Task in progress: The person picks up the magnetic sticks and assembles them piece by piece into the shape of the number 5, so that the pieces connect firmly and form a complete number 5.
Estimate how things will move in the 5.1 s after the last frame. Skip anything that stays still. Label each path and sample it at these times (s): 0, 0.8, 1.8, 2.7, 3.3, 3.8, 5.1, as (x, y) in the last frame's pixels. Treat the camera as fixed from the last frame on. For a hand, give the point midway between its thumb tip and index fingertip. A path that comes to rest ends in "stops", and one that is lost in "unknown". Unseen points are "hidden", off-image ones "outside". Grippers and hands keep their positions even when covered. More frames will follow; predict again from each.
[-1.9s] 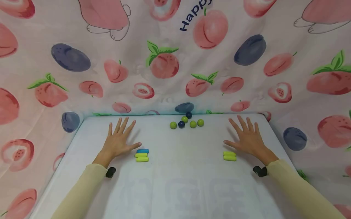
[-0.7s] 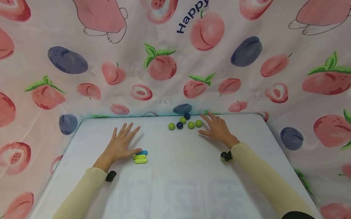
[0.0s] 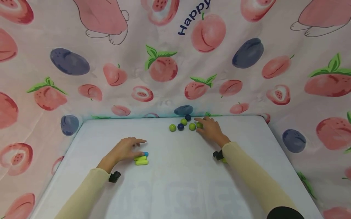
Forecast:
blue magnetic stick: (144, 154) (141, 151) (141, 151) (151, 147) (166, 146) (174, 145) (188, 145)
green magnetic ball: (200, 125) (203, 126) (203, 128) (200, 140) (198, 144) stops
left hand: (146, 147) (145, 151) (144, 151) (155, 147) (169, 146) (178, 145) (191, 145)
right hand: (196, 125) (201, 126) (203, 129) (200, 140) (199, 144) stops

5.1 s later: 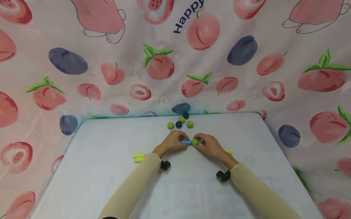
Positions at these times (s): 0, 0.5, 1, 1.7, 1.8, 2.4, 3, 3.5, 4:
green magnetic ball: (171, 126) (171, 126) (171, 126) (170, 126) (171, 126) (171, 127) (172, 135) (174, 139) (176, 140)
left hand: (189, 142) (189, 140) (175, 127) (172, 125) (173, 125) (174, 126) (174, 135) (176, 139) (179, 139)

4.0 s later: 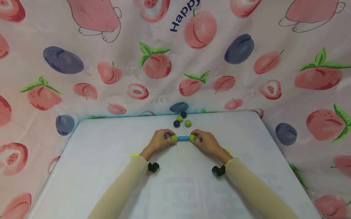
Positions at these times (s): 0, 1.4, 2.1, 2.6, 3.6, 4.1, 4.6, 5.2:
yellow-green magnetic stick: (135, 155) (135, 155) (135, 155) (135, 155) (139, 151) (145, 148) (156, 146) (168, 143)
left hand: (177, 138) (176, 137) (154, 141) (142, 151) (142, 151) (149, 146) (159, 145) (170, 143)

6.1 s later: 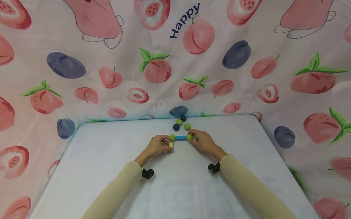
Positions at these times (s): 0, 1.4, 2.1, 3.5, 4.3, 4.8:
left hand: (174, 146) (175, 147) (175, 146) (177, 127) stops

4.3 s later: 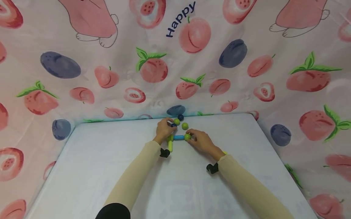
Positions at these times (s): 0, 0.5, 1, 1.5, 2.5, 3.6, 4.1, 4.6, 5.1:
dark blue magnetic ball: (173, 126) (173, 126) (172, 125) (169, 126) (167, 145) (168, 150) stops
left hand: (176, 125) (176, 126) (175, 125) (171, 126) (169, 145) (170, 150) stops
right hand: (188, 137) (187, 137) (187, 137) (188, 136) (187, 133) (188, 133) (182, 131) (172, 140) (171, 144)

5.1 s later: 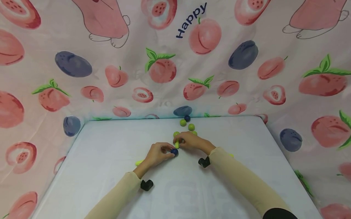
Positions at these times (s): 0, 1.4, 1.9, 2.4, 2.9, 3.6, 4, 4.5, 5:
right hand: (177, 144) (177, 143) (177, 143) (184, 138) (199, 141) (222, 151) (225, 155) stops

